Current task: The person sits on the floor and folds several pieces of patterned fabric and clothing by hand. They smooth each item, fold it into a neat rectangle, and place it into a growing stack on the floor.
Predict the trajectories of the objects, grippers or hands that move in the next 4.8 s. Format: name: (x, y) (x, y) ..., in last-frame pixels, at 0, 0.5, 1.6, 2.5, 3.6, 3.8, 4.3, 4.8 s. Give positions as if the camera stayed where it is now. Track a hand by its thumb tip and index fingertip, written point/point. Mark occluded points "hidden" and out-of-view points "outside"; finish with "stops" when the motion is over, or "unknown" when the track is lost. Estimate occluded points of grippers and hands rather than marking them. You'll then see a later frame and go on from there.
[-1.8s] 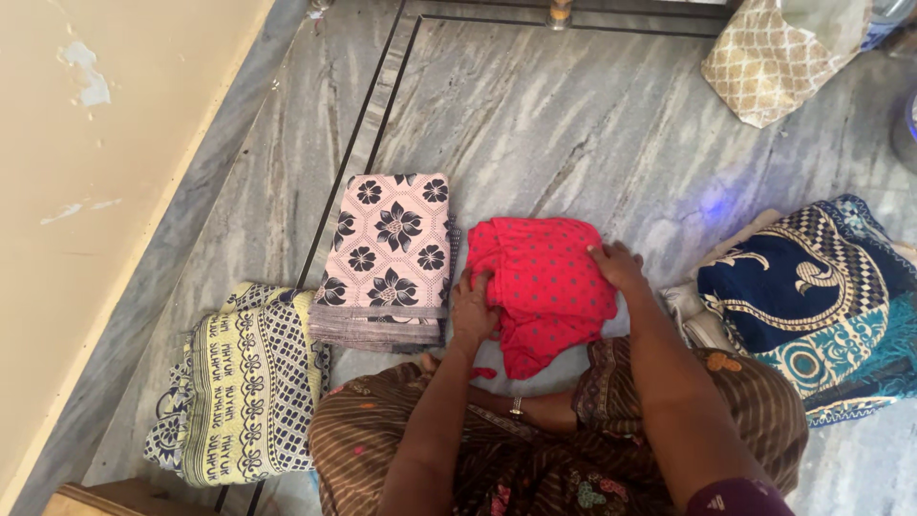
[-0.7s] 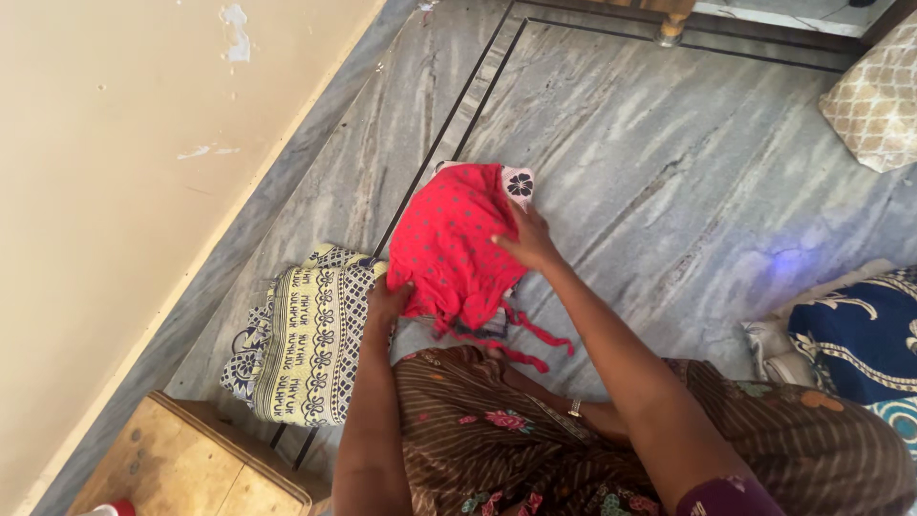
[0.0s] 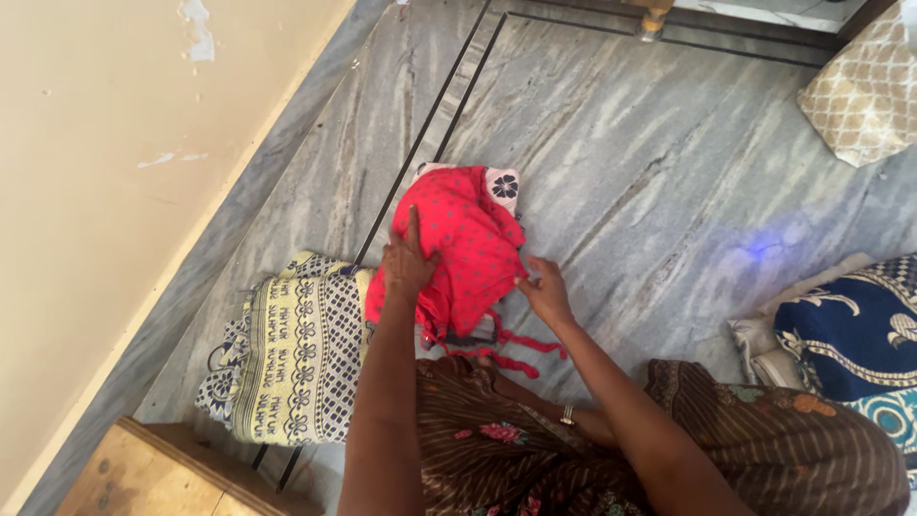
red polka-dot garment: (451, 255) (434, 245) stops
blue paisley patterned cloth: (857, 333) (857, 333) (857, 333) outside (592, 285) (593, 280) (610, 280) (599, 293)
left hand: (441, 255)/(410, 207) (458, 262)/(435, 220) (446, 268)/(433, 238) (452, 262)/(434, 238) (534, 288)/(532, 260) (542, 315)/(538, 281) (563, 318)/(550, 284) (557, 306)/(543, 270)
right hand: (516, 281)/(529, 259) (468, 259)/(489, 226) (720, 277)/(738, 234) outside (621, 258)/(640, 236) (548, 303)/(547, 274) (598, 278)/(607, 251) (651, 270)/(684, 249)

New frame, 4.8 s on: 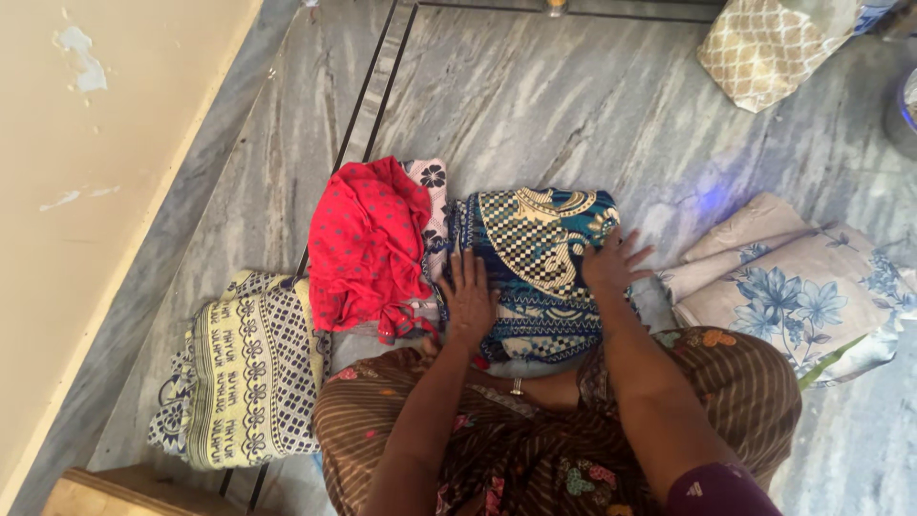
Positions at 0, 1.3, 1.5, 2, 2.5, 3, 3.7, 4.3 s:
blue paisley patterned cloth: (534, 272) (526, 279) (528, 281) (540, 287) (370, 173) (378, 239) stops
beige cloth with blue flowers: (795, 301) (795, 301) (795, 301) (795, 301) (795, 301) (795, 301) (795, 301) (828, 314)
left hand: (498, 290)/(481, 257) (489, 297)/(443, 283) (487, 299)/(455, 300) (503, 305)/(502, 286) (304, 218)/(305, 197) (325, 271)/(299, 255) (365, 251)/(325, 219) (476, 293)/(472, 262)
right hand: (584, 244)/(612, 220) (572, 258)/(619, 238) (569, 274)/(624, 247) (576, 260)/(582, 223) (468, 182)/(476, 127) (439, 272)/(458, 241) (718, 255)/(743, 230) (725, 324)/(737, 277)

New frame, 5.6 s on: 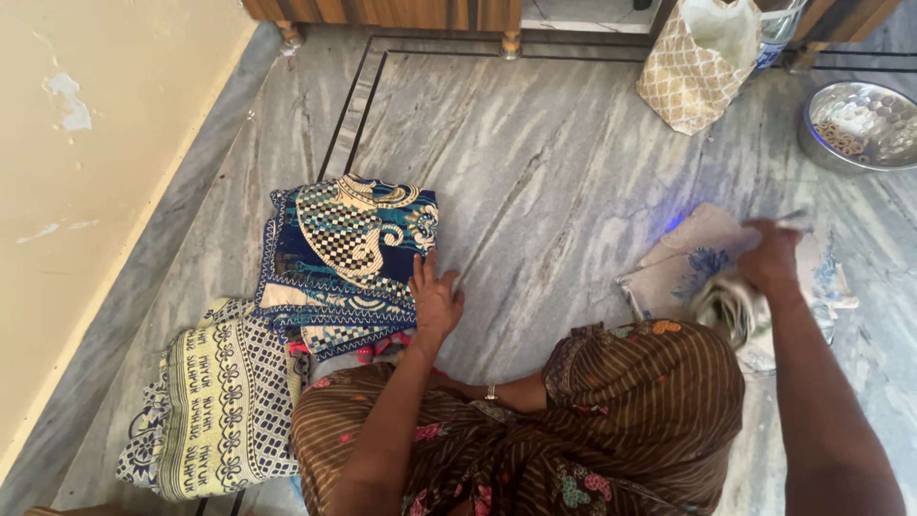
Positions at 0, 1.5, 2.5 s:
beige cloth with blue flowers: (759, 287) (521, 279) (507, 268)
left hand: (460, 293)/(457, 272) (490, 324)/(487, 319) (482, 306)/(457, 278)
right hand: (735, 252)/(744, 212) (532, 251)/(542, 228) (488, 264)/(492, 240)

